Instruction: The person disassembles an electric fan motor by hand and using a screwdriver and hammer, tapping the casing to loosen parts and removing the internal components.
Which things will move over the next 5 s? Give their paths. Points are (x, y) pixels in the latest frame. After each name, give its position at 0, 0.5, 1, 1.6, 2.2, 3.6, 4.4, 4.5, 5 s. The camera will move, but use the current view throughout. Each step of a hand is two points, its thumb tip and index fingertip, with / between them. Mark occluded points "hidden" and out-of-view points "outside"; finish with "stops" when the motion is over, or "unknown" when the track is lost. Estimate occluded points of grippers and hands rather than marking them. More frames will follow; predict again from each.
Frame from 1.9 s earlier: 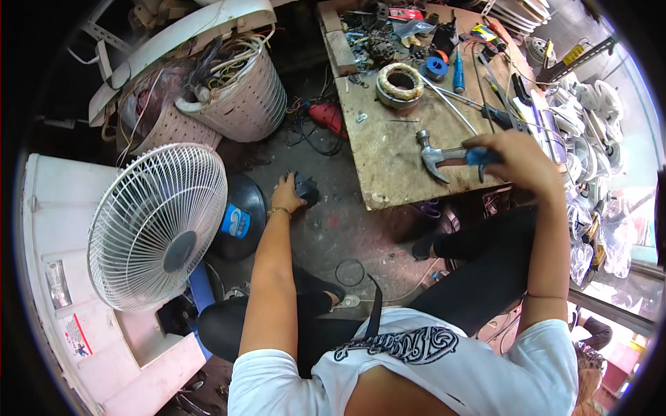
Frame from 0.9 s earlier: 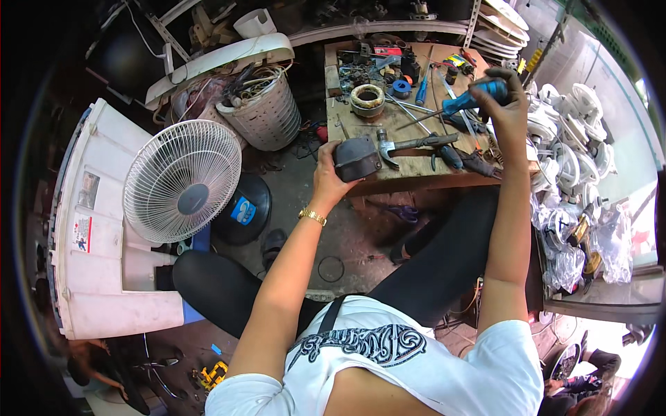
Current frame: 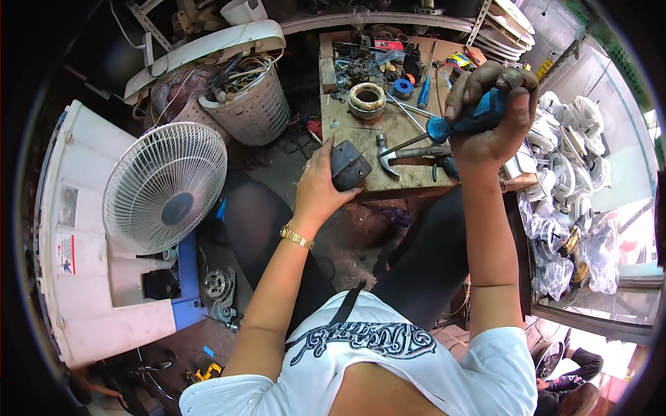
dark grey fan motor: (349, 166) (348, 167) (351, 168) (352, 166) (349, 162) (314, 160) stops
large blue-handled screwdriver: (442, 128) (399, 112) (399, 113) (392, 92) (351, 85) (356, 67) (378, 66) (379, 67) (372, 71)
claw hammer: (408, 154) (408, 154) (408, 154) (408, 154) (408, 154) (450, 14) hidden hidden outside
left hand: (359, 193)/(332, 141) (351, 192)/(332, 143) (349, 193)/(335, 142) (349, 192)/(335, 140) (343, 182)/(330, 130) (384, 82)/(379, 59) (406, 86)/(399, 59) stops
right hand: (525, 98)/(500, 78) (500, 87)/(457, 71) (493, 79)/(450, 66) (470, 40)/(419, 35) (384, 4)/(366, 18) (460, 25)/(463, 18) outside outside/(529, 2) (509, 2)/(510, 12)

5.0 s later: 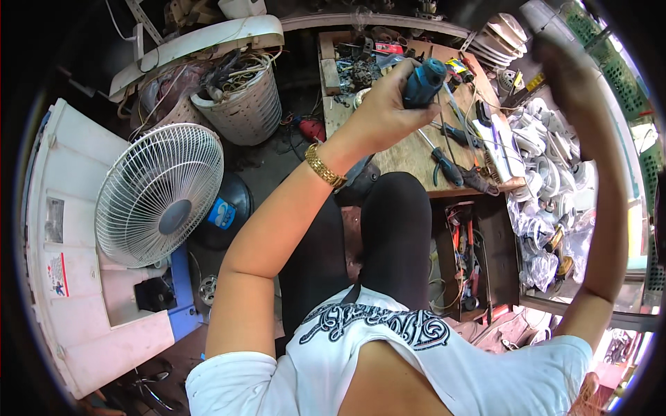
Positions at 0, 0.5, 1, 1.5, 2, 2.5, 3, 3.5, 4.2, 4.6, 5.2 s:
dark grey fan motor: (360, 180) (360, 180) (360, 180) (360, 180) (360, 180) (367, 169) (370, 167) (364, 180) (363, 180) (363, 179) (365, 175)
large blue-handled screwdriver: (418, 89) (437, 89) (432, 93) (440, 92) (470, 119) (505, 146) (486, 141) (470, 135) (439, 136) (425, 125) (431, 130)
claw hammer: (541, 31) (639, 107) (534, 54) (565, 66) (549, 93) (577, 145) (567, 138) (560, 121) (528, 96) (507, 78) (514, 88)
left hand: (453, 111)/(446, 78) (461, 111)/(456, 79) (454, 114)/(450, 83) (455, 118)/(452, 88) (431, 135)/(427, 68) (368, 186)/(378, 146) (366, 185)/(376, 138) (349, 198)/(374, 149) (345, 195)/(373, 155) (348, 197)/(369, 156) (347, 191)/(370, 149)
right hand: (557, 58)/(552, 61) (593, 50)/(584, 52) (548, 68)/(539, 65) (539, 72)/(533, 66) (518, 88)/(529, 83) (558, 132)/(570, 125) (541, 128)/(554, 118) (524, 112)/(542, 102) (483, 103)/(497, 87) (469, 88)/(480, 72) (474, 98)/(484, 82)

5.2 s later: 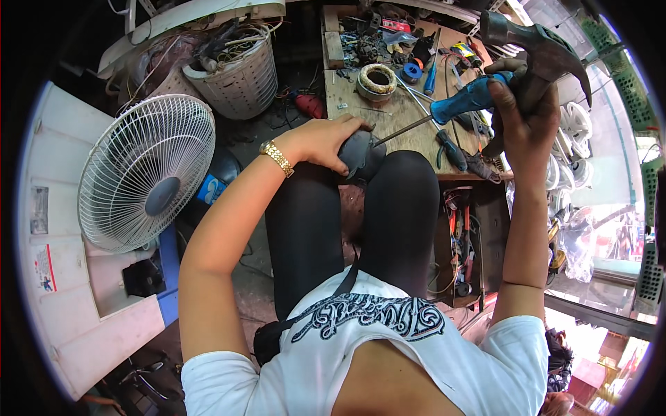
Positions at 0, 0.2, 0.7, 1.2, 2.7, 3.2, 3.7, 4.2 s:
dark grey fan motor: (361, 155) (360, 156) (363, 158) (349, 177) (349, 166) stops
large blue-handled screwdriver: (443, 110) (446, 113) (443, 135) (428, 142) (451, 154) (453, 148) (441, 147) (453, 154)
claw hammer: (537, 78) (547, 80) (542, 124) (522, 132) (629, 299) hidden (609, 207) (496, 117)
left hand: (342, 172)/(366, 128) (344, 170)/(364, 124) (363, 173)/(348, 127) (380, 166)/(384, 96) (471, 185)/(478, 146) (465, 183)/(476, 127) (464, 182)/(469, 141) (455, 195)/(464, 149)
right hand: (492, 81)/(504, 67) (495, 84)/(512, 72) (488, 115)/(512, 91) (467, 128)/(493, 112) (638, 256)/(643, 215) (606, 215)/(608, 187) (584, 180)/(578, 156) (484, 130)/(483, 121)

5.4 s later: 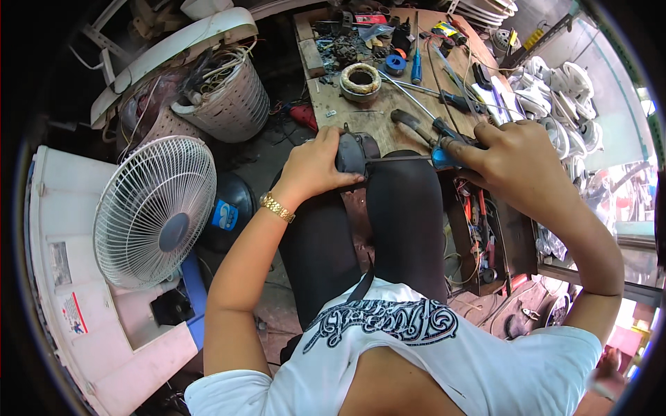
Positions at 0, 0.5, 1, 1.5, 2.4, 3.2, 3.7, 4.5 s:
dark grey fan motor: (355, 155) (361, 157) (355, 175) (353, 177) (350, 171) (348, 181) stops
large blue-handled screwdriver: (442, 157) (466, 176) (462, 154) (441, 163) (397, 142) (398, 116) (420, 124) (416, 116)
claw hammer: (414, 125) (414, 125) (414, 125) (414, 125) (414, 125) (414, 125) (431, 142) (554, 86)
left hand: (356, 178)/(339, 133) (355, 182)/(344, 135) (343, 205)/(345, 150) (339, 201)/(345, 150) (336, 198)/(340, 147) (405, 156)/(420, 111) (433, 159)/(437, 135) (431, 152)/(435, 130)
right hand: (471, 168)/(461, 147) (496, 188)/(493, 165) (489, 174)/(486, 152) (474, 181)/(472, 162) (443, 151)/(422, 133) (413, 47)/(408, 28) (430, 140)/(431, 127) (590, 131)/(578, 101)

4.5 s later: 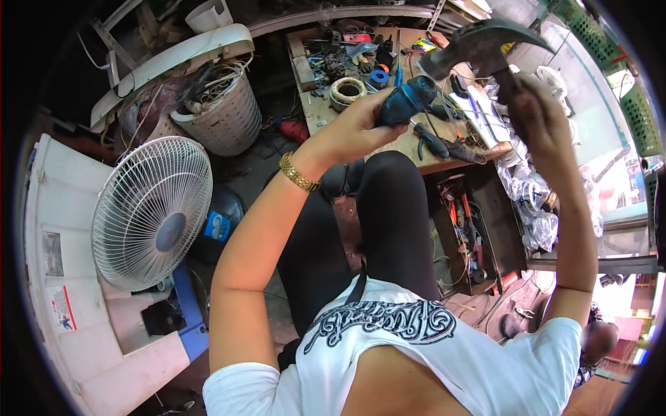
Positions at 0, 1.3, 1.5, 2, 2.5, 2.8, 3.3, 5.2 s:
dark grey fan motor: (341, 177) (341, 177) (341, 177) (344, 162) (340, 163) (342, 170) (345, 189) (346, 186)
large blue-handled screwdriver: (396, 107) (401, 94) (394, 109) (407, 116) (429, 139) (441, 124) (447, 155) (409, 95)
claw hammer: (497, 64) (386, 132) (386, 132) (386, 132) (386, 132) (386, 132) (386, 132) hidden
left hand: (411, 135)/(413, 118) (410, 115)/(409, 93) (406, 130)/(396, 100) (351, 179)/(331, 145) (338, 181)/(326, 139) (335, 193)/(335, 147) (329, 213)/(346, 163) (423, 128)/(425, 55)
right hand: (534, 94)/(524, 77) (431, 50)/(417, 33) (407, 111)/(400, 81) (421, 121)/(422, 109) (440, 146)/(435, 130) (466, 137)/(455, 113) (475, 170)/(460, 148) (401, 23)/(379, 23)

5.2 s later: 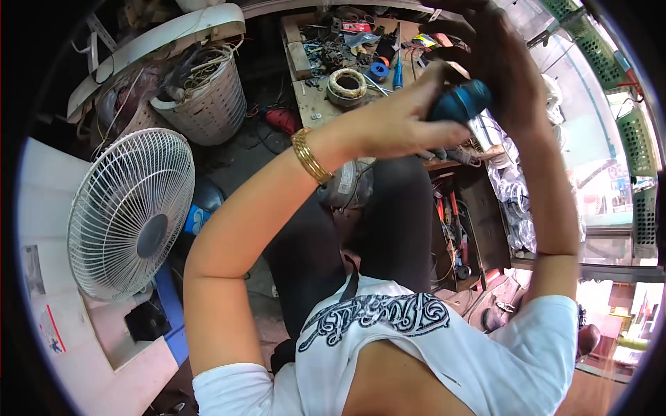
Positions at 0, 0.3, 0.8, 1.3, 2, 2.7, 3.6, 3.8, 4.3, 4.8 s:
dark grey fan motor: (347, 184) (347, 184) (347, 184) (347, 184) (347, 184) (348, 184) (355, 187) stops
large blue-handled screwdriver: (447, 109) (462, 129) (458, 137) (445, 130) (452, 133) (417, 137) (443, 192) (492, 191) (470, 174) (447, 174)
claw hammer: hidden hidden (640, 155) (559, 122) (556, 98) (413, 127) stops
left hand: (465, 152)/(470, 69) (475, 168)/(482, 129) (475, 173)/(485, 135) (474, 167)/(481, 132) (472, 169)/(478, 126) (349, 204)/(349, 157) (345, 207)/(351, 160) (344, 215)/(355, 166) (336, 218)/(354, 168) (332, 212)/(356, 165)
right hand: (461, 33)/(425, 23) (396, 131)/(398, 123) (633, 136)/(612, 116) (615, 175)/(609, 148) (540, 114)/(526, 103) (443, 59)/(436, 38) (473, 211)/(457, 193) (521, 208)/(509, 182) (502, 197)/(494, 177) (479, 188)/(466, 176)

